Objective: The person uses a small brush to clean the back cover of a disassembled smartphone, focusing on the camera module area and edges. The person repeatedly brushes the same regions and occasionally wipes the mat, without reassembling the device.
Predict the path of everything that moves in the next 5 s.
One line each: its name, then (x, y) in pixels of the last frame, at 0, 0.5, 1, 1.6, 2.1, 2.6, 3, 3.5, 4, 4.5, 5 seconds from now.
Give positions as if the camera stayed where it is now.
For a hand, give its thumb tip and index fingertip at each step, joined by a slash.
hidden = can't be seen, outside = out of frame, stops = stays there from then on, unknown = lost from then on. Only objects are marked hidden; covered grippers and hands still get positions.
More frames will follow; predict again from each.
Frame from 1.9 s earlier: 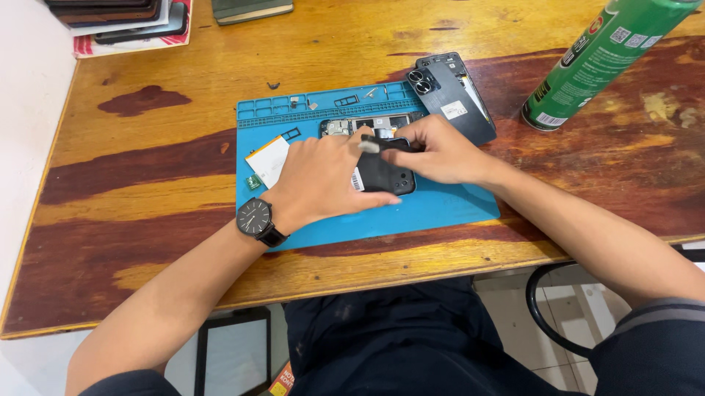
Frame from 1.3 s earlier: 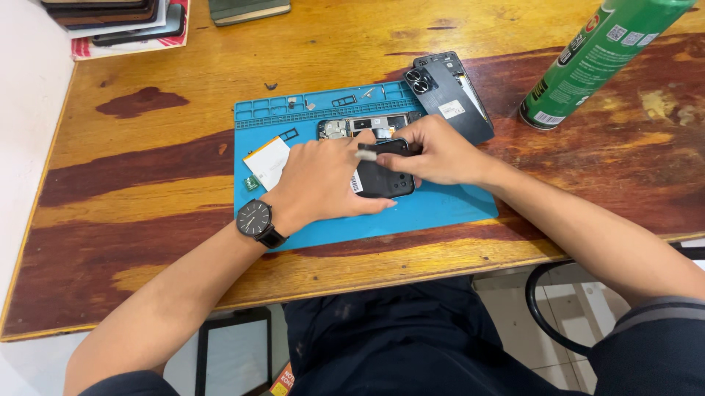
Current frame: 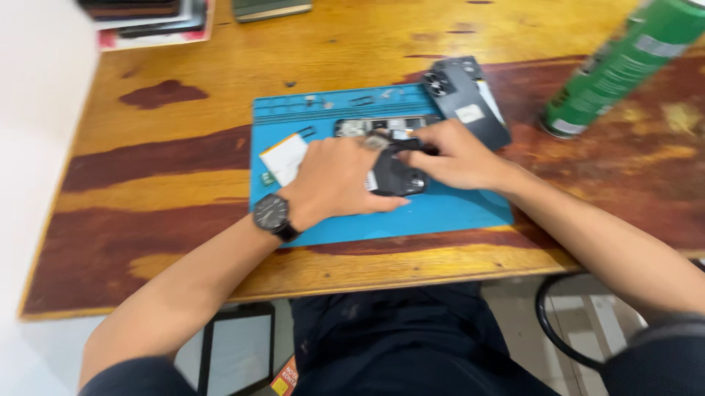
small black brush with pale bristles: (401, 144) (420, 143) (401, 150) (405, 145) (404, 148) (401, 145) (398, 149) (399, 147) (399, 144) (405, 145) (402, 155)
left hand: (403, 206)/(376, 163) (402, 206)/(385, 163) (394, 206)/(382, 149) (403, 209)/(383, 158) (408, 211)/(390, 161) (409, 210)/(393, 157) (406, 210)/(389, 167) (409, 211)/(395, 163) (408, 209)/(394, 161) (410, 210)/(391, 162) (410, 208)/(380, 176)
right hand: (407, 158)/(408, 161) (417, 155)/(417, 160) (404, 162)/(416, 168) (403, 166)/(415, 169) (408, 160)/(413, 167) (408, 159)/(414, 168) (409, 164)/(414, 167) (408, 159)/(417, 167) stops

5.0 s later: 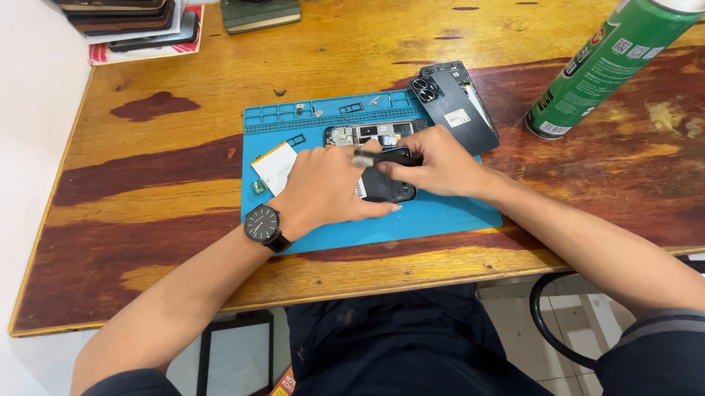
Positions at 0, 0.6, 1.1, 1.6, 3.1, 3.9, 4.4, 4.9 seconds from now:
left hand: (397, 210)/(367, 179) (398, 212)/(376, 161) (396, 211)/(373, 177) (396, 211)/(374, 178) (393, 213)/(371, 178) (393, 211)/(376, 163) stops

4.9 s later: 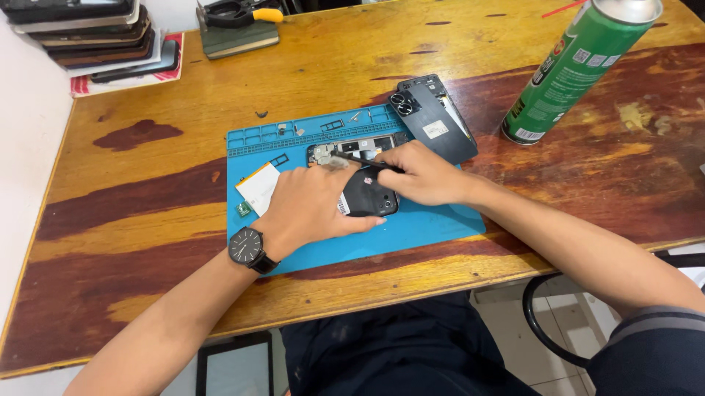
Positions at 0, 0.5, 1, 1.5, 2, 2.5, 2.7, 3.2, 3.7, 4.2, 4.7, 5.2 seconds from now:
small black brush with pale bristles: (368, 163) (364, 166) (367, 161) (366, 163) (366, 164) (365, 169) (368, 160) (373, 147) (388, 151) (381, 144) (381, 145) (379, 152)
black phone back cover with barcode sticker: (347, 197) (345, 200) (346, 207) (346, 208) (345, 208) (347, 208) (343, 197) (324, 177) (324, 183) (342, 177) (344, 181) (342, 184)
left hand: (380, 225)/(358, 176) (378, 226)/(362, 183) (360, 184)/(355, 178) (367, 195)/(356, 180) (360, 198)/(351, 182) (381, 230)/(354, 189) (378, 215)/(351, 175) (356, 180)/(326, 150) (353, 180)/(331, 151) (350, 158)/(341, 145) (353, 161)/(345, 152) (356, 164)/(344, 156)
right hand: (379, 175)/(381, 179) (381, 178)/(381, 183) (378, 173)/(376, 177) (377, 175)/(378, 181) (380, 188)/(377, 185) (368, 200)/(380, 190) (369, 173)/(374, 176) (382, 153)/(383, 149) (386, 159)/(395, 153) (374, 157)/(387, 164) (376, 159)/(381, 168) (373, 163)/(369, 162)

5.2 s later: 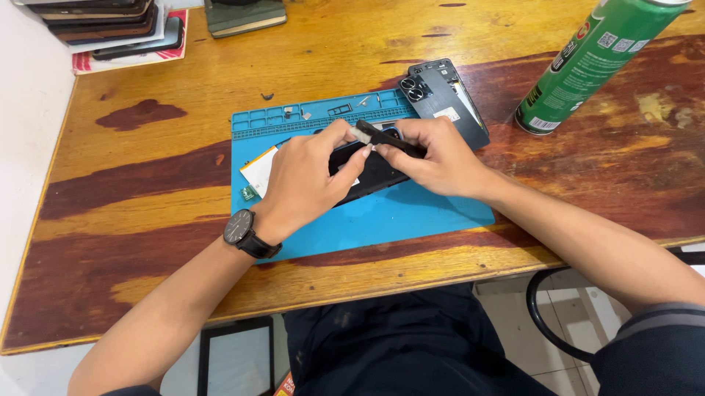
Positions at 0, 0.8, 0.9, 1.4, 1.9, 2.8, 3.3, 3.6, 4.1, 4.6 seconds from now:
left hand: (368, 152)/(355, 143) (370, 151)/(354, 144) (368, 153)/(354, 148) (367, 151)/(349, 144) (365, 151)/(351, 128) (370, 155)/(355, 139) stops
right hand: (384, 151)/(380, 150) (386, 155)/(380, 154) (383, 156)/(385, 160) (385, 153)/(394, 161) (385, 151)/(384, 156) (387, 154)/(389, 160) (385, 152)/(384, 161) (387, 155)/(389, 165) stops

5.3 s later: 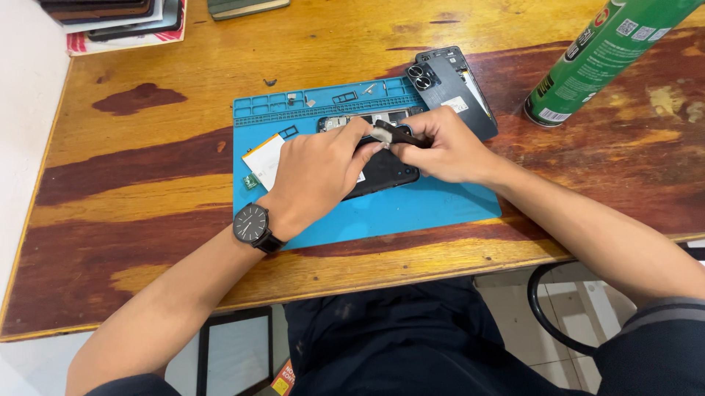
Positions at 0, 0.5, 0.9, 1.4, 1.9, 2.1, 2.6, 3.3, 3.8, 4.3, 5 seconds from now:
right hand: (394, 149)/(402, 158) (397, 145)/(397, 157) (393, 146)/(409, 163) (390, 144)/(412, 163) (393, 147)/(418, 169) (396, 148)/(413, 166) (396, 152)/(420, 170) (397, 153)/(418, 171) stops

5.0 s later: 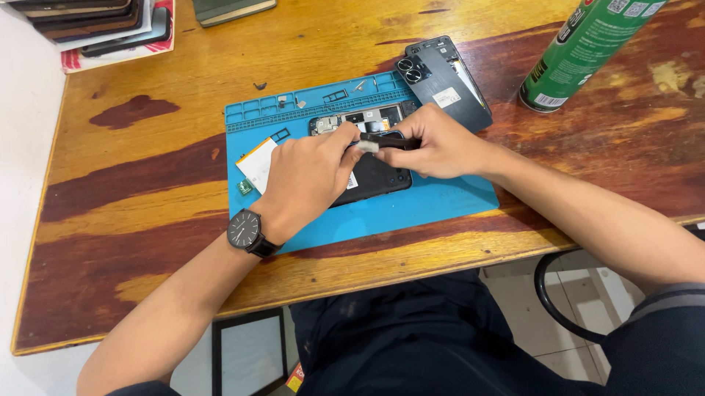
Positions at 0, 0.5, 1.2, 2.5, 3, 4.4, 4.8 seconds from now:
small black brush with pale bristles: (392, 142) (387, 134) (384, 134) (384, 115) (385, 115) (381, 118) (397, 98)
black phone back cover with barcode sticker: (354, 174) (351, 169) (352, 169) (351, 167) (353, 167) (346, 162) (352, 139)
left hand: (360, 149)/(351, 141) (361, 150)/(349, 131) (358, 147)/(352, 128) (360, 144)/(353, 133) (363, 145)/(352, 141) (354, 136)/(349, 126) (364, 168)/(339, 130)
right hand: (383, 155)/(405, 167) (387, 148)/(382, 155) (383, 145)/(386, 154) (377, 145)/(369, 145) (376, 146)/(376, 151) (371, 146)/(370, 144) (382, 122)/(380, 121)

